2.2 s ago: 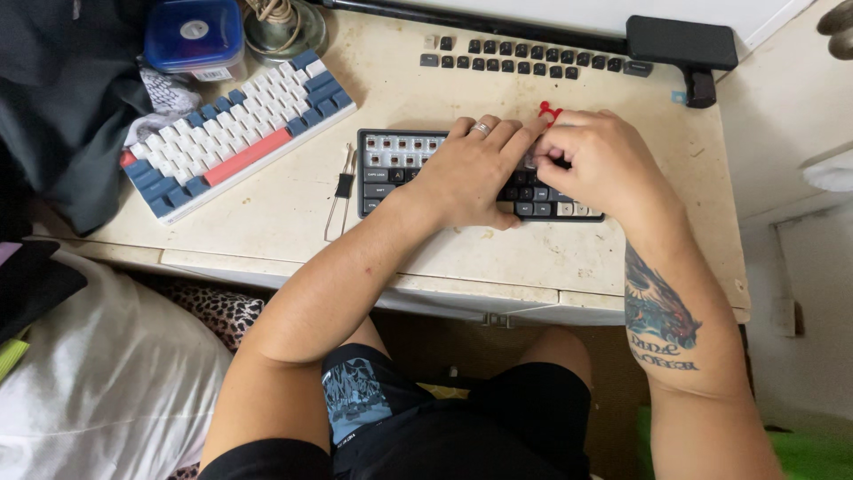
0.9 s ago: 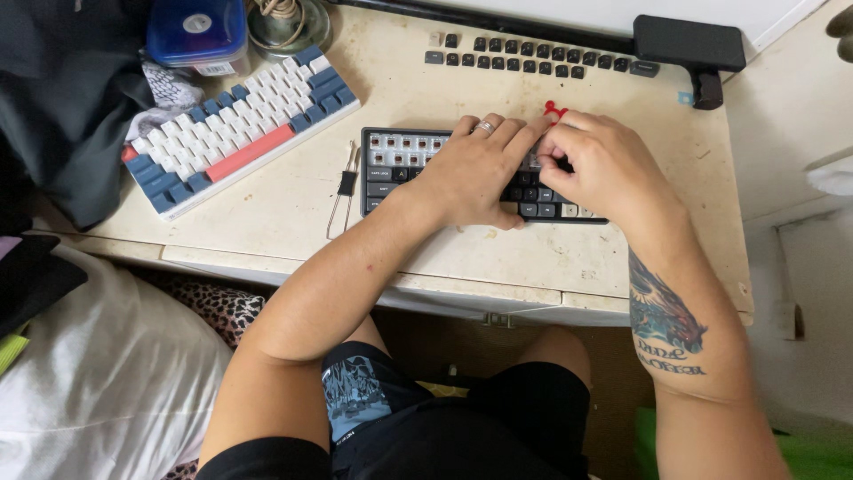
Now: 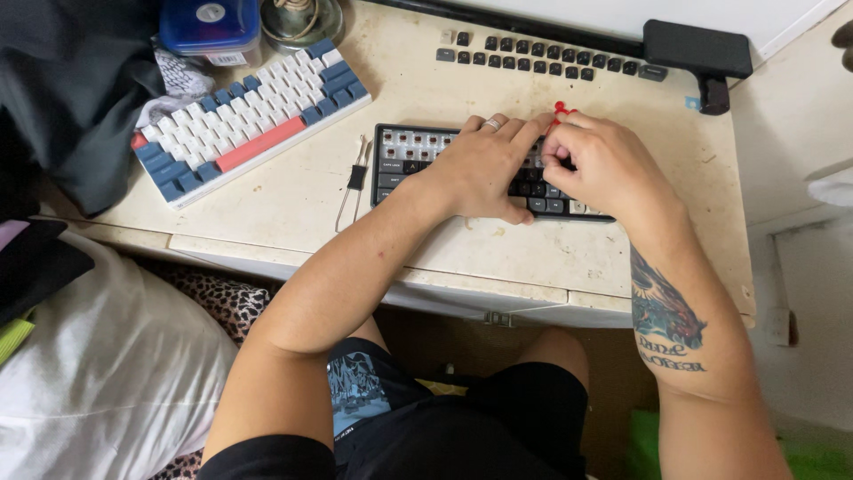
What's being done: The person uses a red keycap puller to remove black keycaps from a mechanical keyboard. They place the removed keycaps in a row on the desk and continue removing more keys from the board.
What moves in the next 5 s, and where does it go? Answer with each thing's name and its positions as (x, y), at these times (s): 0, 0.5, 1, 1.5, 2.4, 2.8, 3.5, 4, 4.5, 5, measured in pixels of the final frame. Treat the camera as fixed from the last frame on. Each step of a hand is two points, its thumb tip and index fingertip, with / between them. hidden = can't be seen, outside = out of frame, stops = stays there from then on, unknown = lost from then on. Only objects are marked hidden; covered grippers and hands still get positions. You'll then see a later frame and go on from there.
left hand: (522, 225)/(548, 113) (522, 224)/(543, 115) (523, 225)/(546, 112) (522, 224)/(540, 108) (521, 232)/(531, 114) stops
right hand: (550, 164)/(555, 154) (545, 168)/(547, 156) (546, 162)/(546, 156) (543, 168)/(550, 162) (548, 170)/(559, 164) (546, 166)/(558, 162) (548, 171)/(554, 164) (554, 167)/(564, 160) (553, 173)/(564, 170) (552, 172)/(558, 166)

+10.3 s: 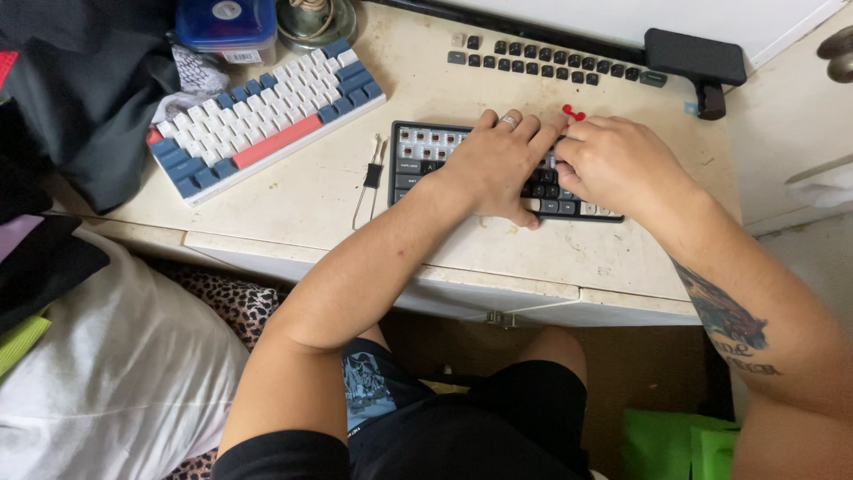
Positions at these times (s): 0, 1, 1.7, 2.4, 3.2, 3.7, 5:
black keycap: hidden hidden hidden (535, 144) (554, 121) (563, 118) (635, 65)
left hand: (526, 230)/(556, 117) (528, 224)/(553, 112) (530, 181)/(521, 117) (506, 151)/(511, 136) (526, 137)/(534, 114) (534, 136)/(539, 95) (539, 219)/(537, 112)
right hand: (561, 169)/(573, 164) (556, 164)/(559, 161) (555, 145)/(551, 135) (536, 154)/(536, 137) (541, 130)/(547, 113) (553, 128)/(558, 111) (629, 64)/(633, 57)

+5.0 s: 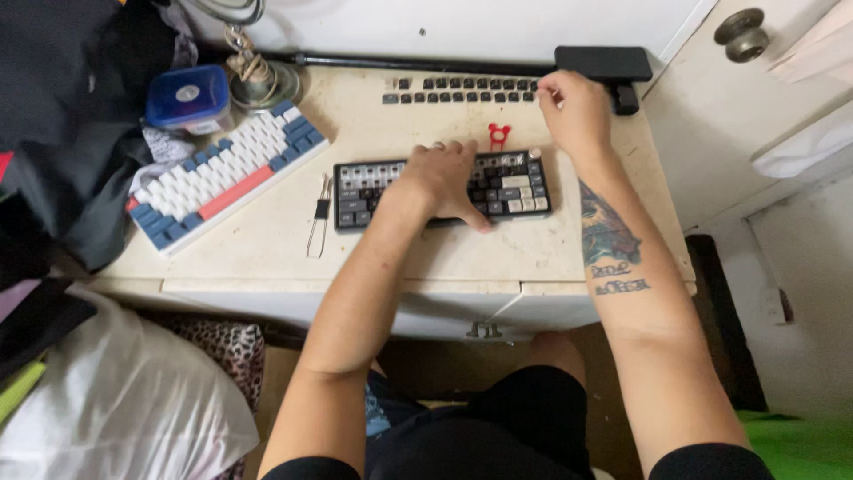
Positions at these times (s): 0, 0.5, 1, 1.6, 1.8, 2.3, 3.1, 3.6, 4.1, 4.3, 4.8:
red keycap puller: (498, 135) (498, 135) (498, 135) (498, 135) (498, 135) (499, 142) (538, 152) (543, 179) (536, 198) (534, 188) (529, 179)
black mechanical keyboard: (441, 189) (452, 199) (468, 219) stops
left hand: (482, 239)/(467, 146) (453, 246)/(425, 157) (528, 274)/(514, 214) (536, 272)/(515, 215) (522, 258)/(500, 217) (473, 254)/(449, 219) (524, 229)/(508, 201) (527, 244)/(518, 214) stops
right hand: (540, 91)/(542, 85) (502, 172)/(501, 156) (532, 207)/(528, 195) (518, 199)/(515, 190) (509, 194)/(508, 185) (524, 148)/(487, 138) (532, 160)/(542, 148) (530, 185)/(531, 180) (528, 199)/(528, 192) (523, 190)/(526, 185) (522, 184)/(523, 183)

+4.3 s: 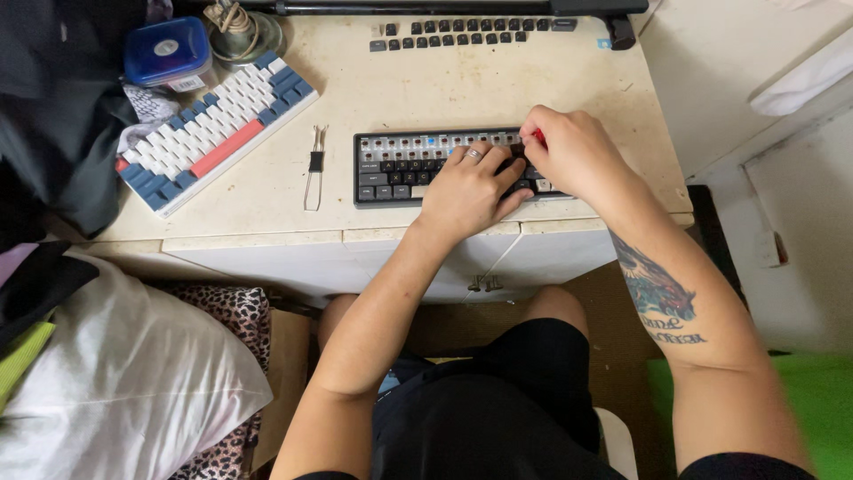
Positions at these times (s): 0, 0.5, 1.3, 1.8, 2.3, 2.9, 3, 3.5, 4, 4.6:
red keycap puller: (537, 136) (533, 129) (533, 130) (537, 125) (547, 122) (554, 118) (556, 115) (580, 65) (572, 43) hidden
black keycap: hidden hidden (527, 151) (527, 151) (533, 149) (526, 130) (527, 127) (544, 77) (539, 33) (529, 26)
left hand: (528, 195)/(517, 166) (528, 195)/(520, 165) (531, 200)/(523, 167) (531, 200)/(524, 168) (533, 198)/(522, 165) (517, 152)/(512, 122) (521, 142)/(519, 112) (538, 88)/(535, 76) (535, 39)/(535, 29) (506, 38)/(522, 22)
right hand: (525, 138)/(529, 133) (525, 132)/(526, 132) (531, 144)/(514, 104) (531, 138)/(516, 106) (535, 137)/(527, 101) (540, 133)/(536, 97) (542, 133)/(537, 95) (557, 82)/(562, 43) (558, 50)/(558, 52) (553, 54)/(548, 34)

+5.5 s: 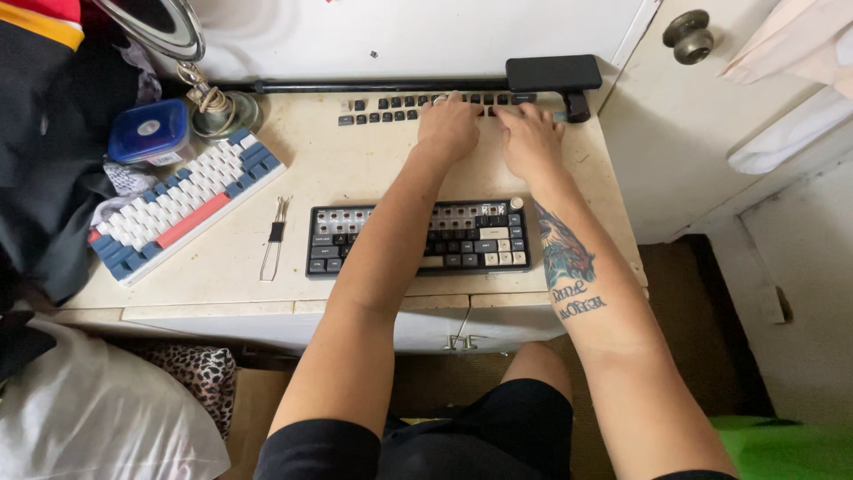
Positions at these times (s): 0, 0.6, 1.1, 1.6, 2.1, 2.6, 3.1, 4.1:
red keycap puller: hidden (522, 143) (534, 157) (529, 203) (514, 214) (508, 202) (509, 193) (513, 200)
left hand: (467, 125)/(479, 117) (460, 171)/(471, 150) (484, 259)/(465, 221) (502, 272)/(489, 231) stops
right hand: (506, 131)/(497, 111) (529, 144)/(520, 136) (533, 169)/(542, 156) (506, 210)/(507, 198) (496, 218)/(498, 203) (494, 208)/(496, 191) (497, 204)/(496, 191) (499, 210)/(502, 201)

